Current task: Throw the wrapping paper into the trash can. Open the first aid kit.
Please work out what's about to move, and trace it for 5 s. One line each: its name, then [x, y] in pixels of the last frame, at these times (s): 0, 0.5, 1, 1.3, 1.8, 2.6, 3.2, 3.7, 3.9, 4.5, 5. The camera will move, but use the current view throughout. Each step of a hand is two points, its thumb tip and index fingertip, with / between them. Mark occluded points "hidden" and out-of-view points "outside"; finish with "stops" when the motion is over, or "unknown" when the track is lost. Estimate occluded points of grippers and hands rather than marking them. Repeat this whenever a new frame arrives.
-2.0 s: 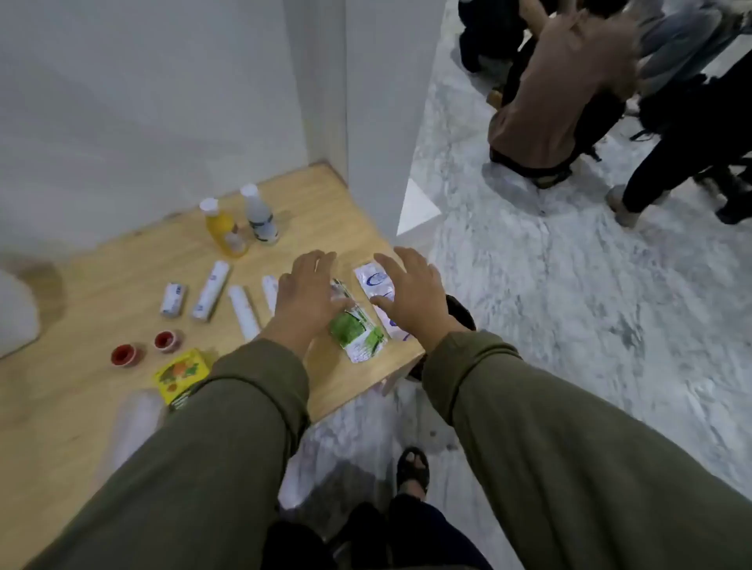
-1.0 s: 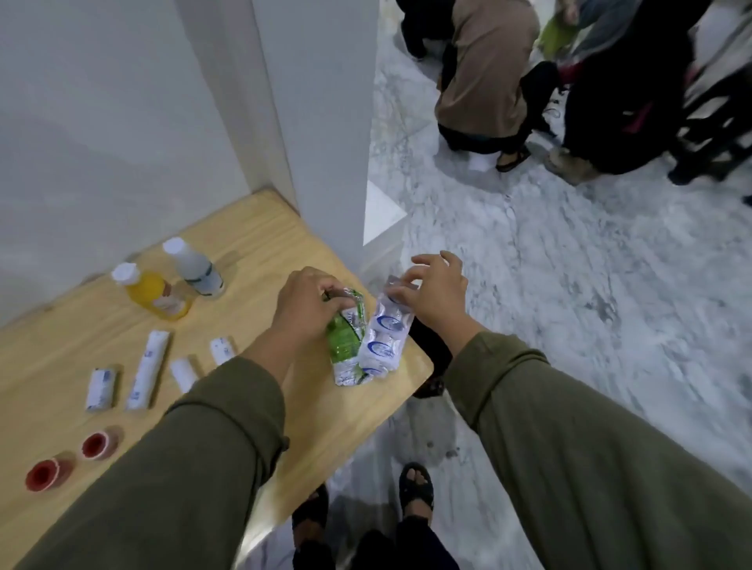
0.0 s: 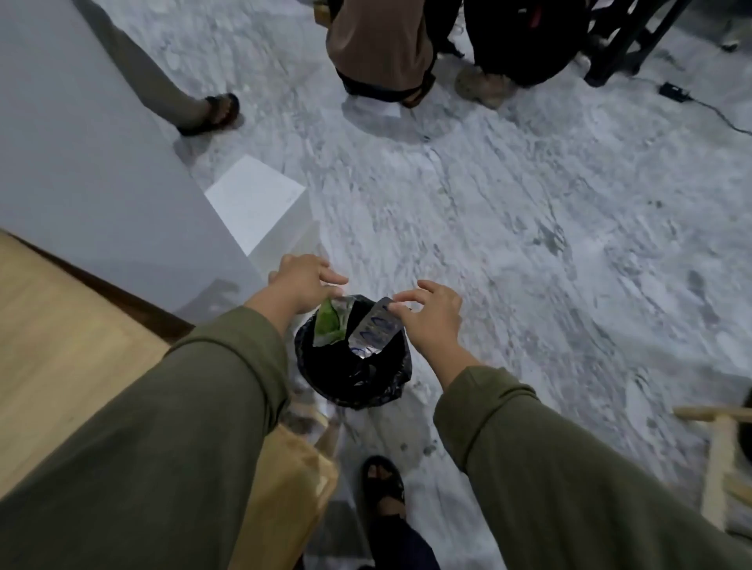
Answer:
green and silver wrapper: [330, 322] [354, 387] hidden hidden hidden hidden hidden hidden hidden hidden hidden
white and blue foil wrapper: [376, 328] [348, 377] [348, 377] hidden hidden hidden hidden hidden hidden hidden hidden
left hand: [346, 287]/[346, 278] [344, 274]/[316, 213] [115, 224]/[13, 70] unknown
right hand: [389, 300]/[393, 297] [363, 268]/[387, 232] [182, 184]/[192, 68] outside unknown

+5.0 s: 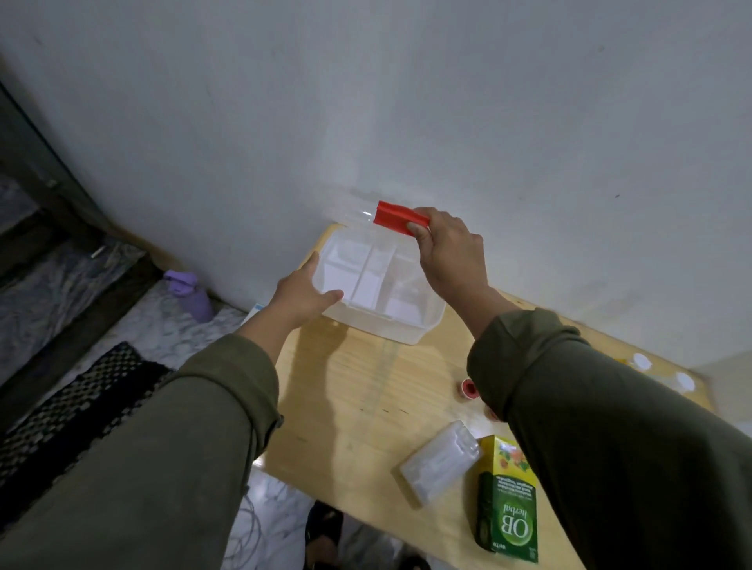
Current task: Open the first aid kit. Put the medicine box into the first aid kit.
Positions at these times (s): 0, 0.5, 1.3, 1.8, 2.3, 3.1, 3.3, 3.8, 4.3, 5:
green and yellow medicine box: [508, 499] [508, 499] [508, 499] [508, 499] [508, 499] [528, 484] [541, 489] [546, 423] [460, 311] [426, 279]
left hand: [343, 289]/[315, 249] [344, 288]/[322, 239] [390, 268]/[374, 199] [476, 384]/[482, 305] [466, 500]/[481, 409] [501, 478]/[522, 421] [505, 487]/[500, 454] [509, 415]/[492, 389] [401, 414]/[377, 341] [381, 411]/[365, 331]
right hand: [414, 219]/[416, 209] [444, 162]/[447, 147] [442, 226]/[471, 185] [530, 359]/[566, 324] [517, 521]/[563, 465] [526, 532]/[563, 478] [543, 530]/[582, 495] [549, 465]/[588, 412] [477, 349]/[497, 303] [426, 294]/[453, 248]

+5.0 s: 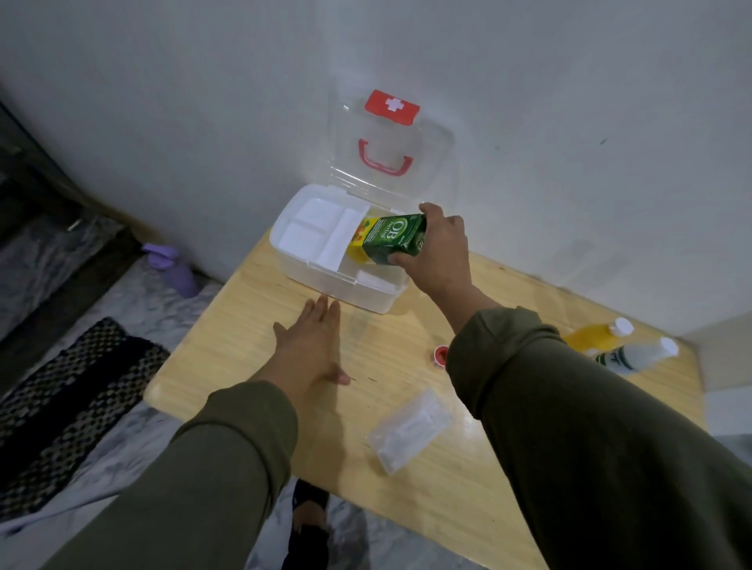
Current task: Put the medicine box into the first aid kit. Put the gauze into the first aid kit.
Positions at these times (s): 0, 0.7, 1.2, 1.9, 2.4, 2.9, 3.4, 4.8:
green and yellow medicine box: [388, 239] [368, 245] [359, 255] [357, 257] [354, 254] [352, 254] [355, 249] [355, 249]
left hand: [347, 380]/[332, 298] [347, 377]/[331, 297] [346, 377]/[330, 297] [345, 375]/[330, 298] [345, 376]/[329, 298] [347, 376]/[330, 298] [341, 376]/[325, 297] [384, 451]/[386, 390]
right hand: [389, 256]/[420, 205] [363, 257]/[399, 228] [357, 209]/[381, 179] [363, 198]/[368, 203] [367, 195]/[367, 211] [371, 193]/[358, 219] [361, 196]/[363, 201] [429, 439]/[422, 388]

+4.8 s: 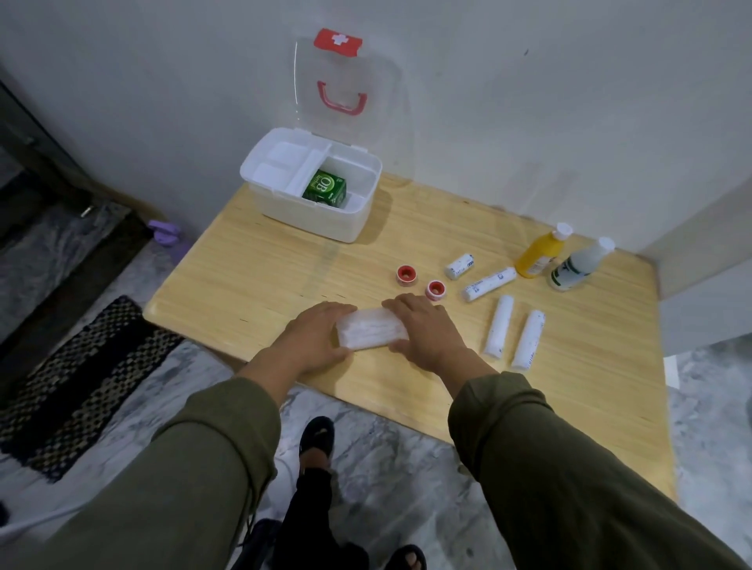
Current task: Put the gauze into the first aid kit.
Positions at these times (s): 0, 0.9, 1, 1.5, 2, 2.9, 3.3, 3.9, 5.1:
clear pack of white gauze: [372, 328] [350, 181] [348, 177] [336, 185] [331, 181] [326, 194] [317, 200] stops
left hand: [351, 350]/[353, 303] [300, 209]/[274, 148] [302, 204]/[271, 144] [304, 201]/[265, 151] [308, 199]/[271, 161] [310, 205]/[271, 161] stops
right hand: [392, 342]/[385, 299] [365, 204]/[379, 165] [362, 196]/[375, 158] [343, 196]/[358, 155] [345, 175]/[358, 155] [325, 206]/[341, 174] [310, 132]/[331, 113] [311, 150]/[315, 149] [302, 165]/[307, 154]

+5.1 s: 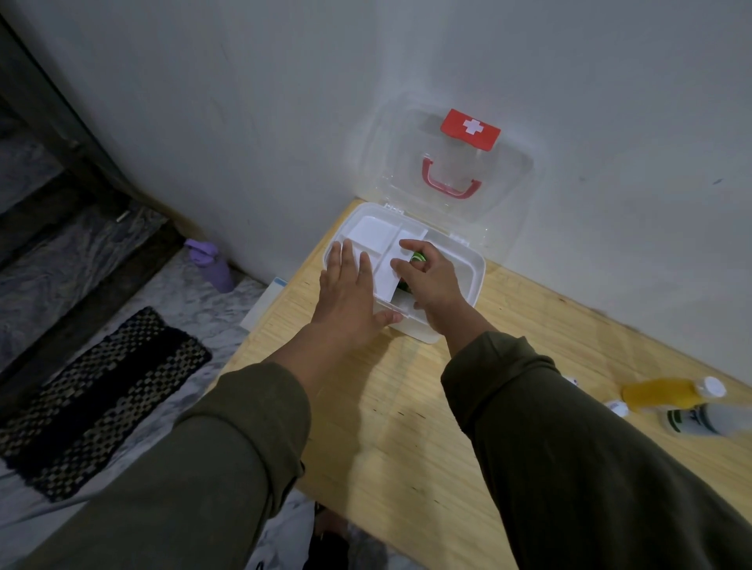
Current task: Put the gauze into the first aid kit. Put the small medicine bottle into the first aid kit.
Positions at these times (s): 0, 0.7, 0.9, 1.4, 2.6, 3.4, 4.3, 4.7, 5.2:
small red and white round container: [499, 401] [499, 401] [499, 401] [499, 401] [499, 400] [528, 337] [366, 210] [370, 218] [369, 224]
small red and white round container: [532, 426] [532, 426] [532, 426] [532, 426] [533, 424] [571, 356] [382, 233] [384, 235] [381, 240]
left hand: [400, 309]/[362, 246] [393, 310]/[357, 245] [404, 308]/[372, 240] [540, 408]/[513, 316] [500, 414]/[518, 368] [531, 350]/[535, 317] [364, 214]/[375, 193] [370, 225]/[381, 205] [364, 231]/[375, 202]
right hand: [396, 260]/[400, 243] [408, 259]/[434, 219] [439, 272]/[462, 224] [580, 400]/[617, 344] [521, 430]/[547, 410] [559, 361]/[578, 348] [375, 233]/[391, 222] stops

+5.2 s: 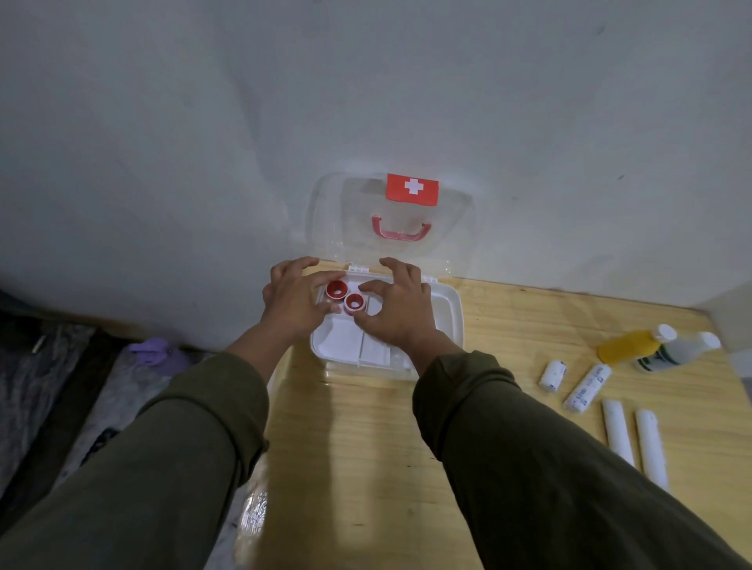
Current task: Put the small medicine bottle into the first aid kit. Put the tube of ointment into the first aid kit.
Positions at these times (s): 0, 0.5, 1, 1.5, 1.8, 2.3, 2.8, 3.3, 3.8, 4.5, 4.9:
short white labelled tube: [552, 376] [552, 376] [552, 376] [552, 376] [558, 385] [562, 374] [540, 330] [368, 340] [341, 349] [335, 353] [335, 353]
long white labelled tube: [587, 388] [587, 388] [587, 388] [587, 388] [586, 394] [591, 373] [565, 330] [414, 314] [379, 316] [377, 325] hidden
left hand: [337, 300]/[337, 268] [396, 282]/[398, 252] [561, 386]/[564, 339] [556, 396]/[555, 343] [558, 393]/[560, 363] [545, 372]/[548, 351] [505, 324]/[496, 303] [344, 327]/[345, 304] [329, 327]/[337, 313] [332, 320]/[331, 301] [432, 298]/[430, 278]
right hand: [351, 305]/[361, 285] [432, 307]/[441, 275] [581, 400]/[603, 361] [579, 409]/[604, 367] [571, 405]/[580, 378] [591, 382]/[580, 375] [565, 335]/[549, 328] [414, 310]/[399, 303] [378, 304]/[374, 283] [375, 302]/[384, 280] [483, 297]/[494, 276]

